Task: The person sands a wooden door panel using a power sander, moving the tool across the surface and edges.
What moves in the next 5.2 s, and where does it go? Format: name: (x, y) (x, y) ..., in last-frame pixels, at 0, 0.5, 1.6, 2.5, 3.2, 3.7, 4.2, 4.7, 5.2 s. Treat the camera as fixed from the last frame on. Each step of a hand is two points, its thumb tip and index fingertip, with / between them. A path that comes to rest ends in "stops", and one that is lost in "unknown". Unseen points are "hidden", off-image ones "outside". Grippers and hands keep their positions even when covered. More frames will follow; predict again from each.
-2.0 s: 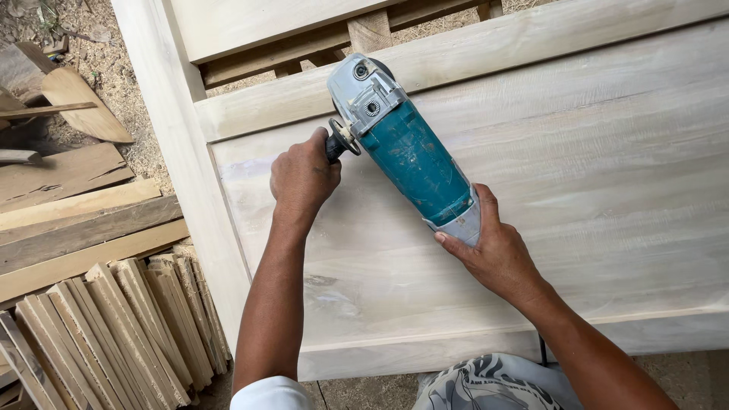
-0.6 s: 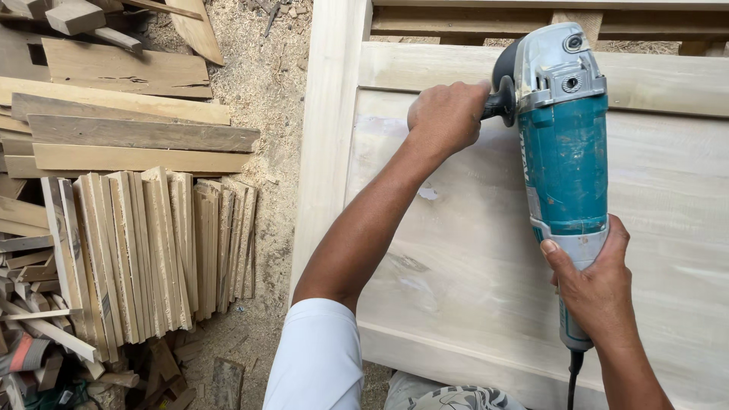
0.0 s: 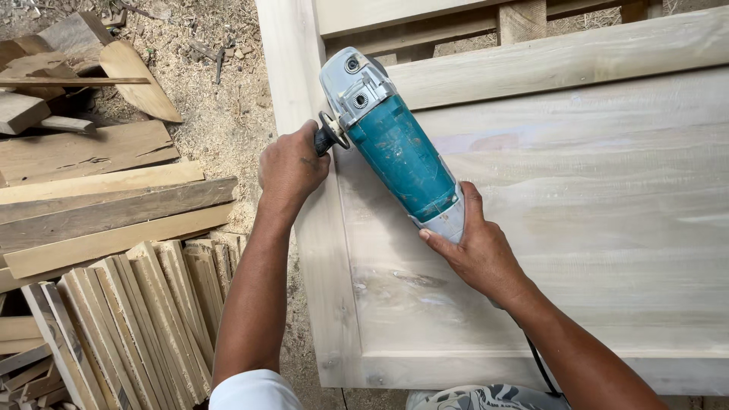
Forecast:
teal and silver power sander: (400, 154) (406, 147) (605, 135) (437, 139) (570, 140) (465, 149) (378, 170) (401, 178) (406, 180)
left hand: (322, 156)/(316, 139) (330, 151)/(323, 134) (504, 107)/(501, 90) (368, 123)/(344, 124) (504, 105)/(470, 107) (396, 126)/(371, 127) (310, 163)/(291, 165) (331, 163)/(313, 164) (339, 166)/(320, 165)
right hand: (426, 235)/(464, 182) (433, 227)/(474, 174) (593, 220)/(654, 180) (460, 219)/(502, 167) (566, 224)/(622, 186) (480, 229)/(526, 183) (407, 245)/(442, 189) (429, 250)/(466, 201) (432, 254)/(471, 204)

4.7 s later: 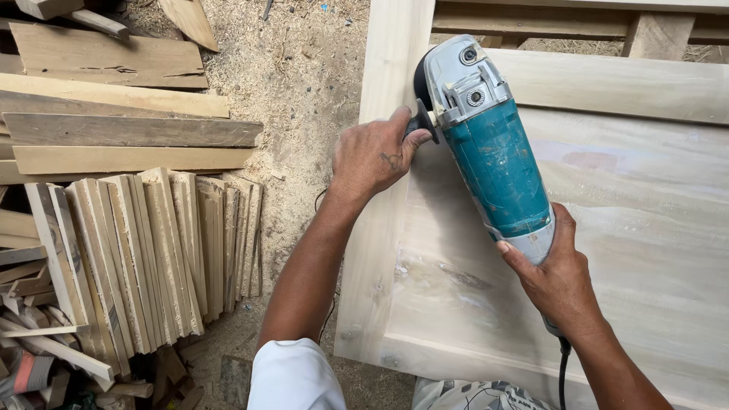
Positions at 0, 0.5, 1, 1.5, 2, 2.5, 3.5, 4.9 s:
teal and silver power sander: (498, 166) (500, 170) (537, 178) (498, 145) (536, 163) (496, 152) (648, 177) (696, 167)
left hand: (430, 133)/(402, 129) (435, 138)/(407, 132) (477, 138)/(445, 134) (429, 113)/(399, 109) (474, 124)/(444, 119) (429, 122)/(400, 121) (596, 123)/(553, 114) (638, 115)/(592, 107)
right hand: (503, 247)/(552, 205) (504, 252)/(555, 210) (532, 258)/(587, 223) (504, 233)/(559, 187) (531, 247)/(587, 210) (502, 240)/(552, 193) (619, 262)/(680, 235) (665, 251)/(725, 222)

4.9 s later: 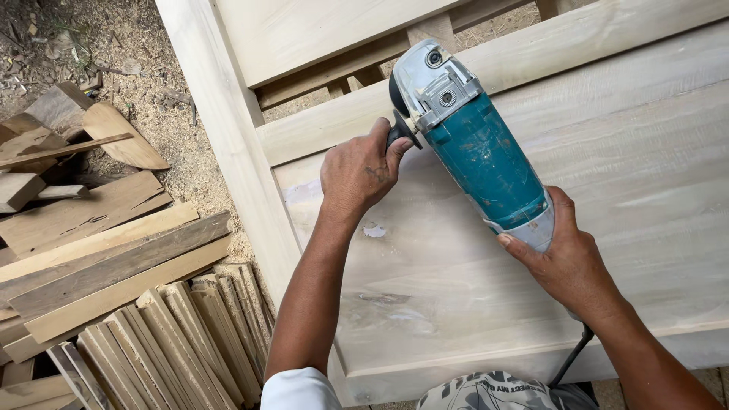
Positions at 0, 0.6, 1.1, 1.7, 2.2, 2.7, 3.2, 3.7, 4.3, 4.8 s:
teal and silver power sander: (485, 157) (576, 138) (532, 144) (432, 167) (546, 146) (646, 136) (635, 125) (508, 164) (569, 174) (479, 184)
left hand: (411, 139)/(384, 143) (507, 103)/(469, 110) (465, 111)/(432, 116) (359, 154)/(336, 157) (474, 122)/(437, 128) (580, 93)/(532, 102) (576, 86)/(530, 91) (440, 147)/(411, 149) (502, 146)/(466, 149) (411, 165)/(384, 168)
right hand: (501, 236)/(547, 186) (582, 223)/(632, 178) (542, 227)/(590, 184) (459, 244)/(493, 187) (551, 233)/(600, 185) (636, 223)/(691, 179) (626, 215)/(679, 177) (526, 242)/(566, 189) (571, 251)/(622, 207) (497, 254)/(537, 211)

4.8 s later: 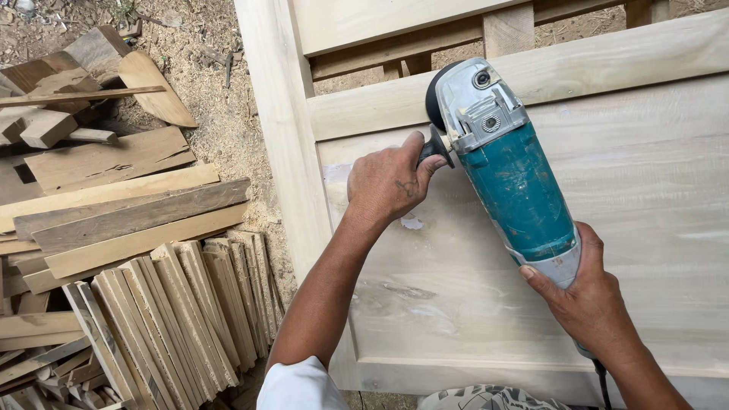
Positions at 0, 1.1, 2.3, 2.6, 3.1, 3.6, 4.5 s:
teal and silver power sander: (516, 188) (495, 178) outside outside outside outside outside
left hand: (445, 158)/(416, 158) (418, 165)/(398, 159) outside outside outside/(691, 123) outside/(682, 119) outside
right hand: (524, 265)/(576, 226) (525, 265)/(573, 206) outside outside outside outside outside

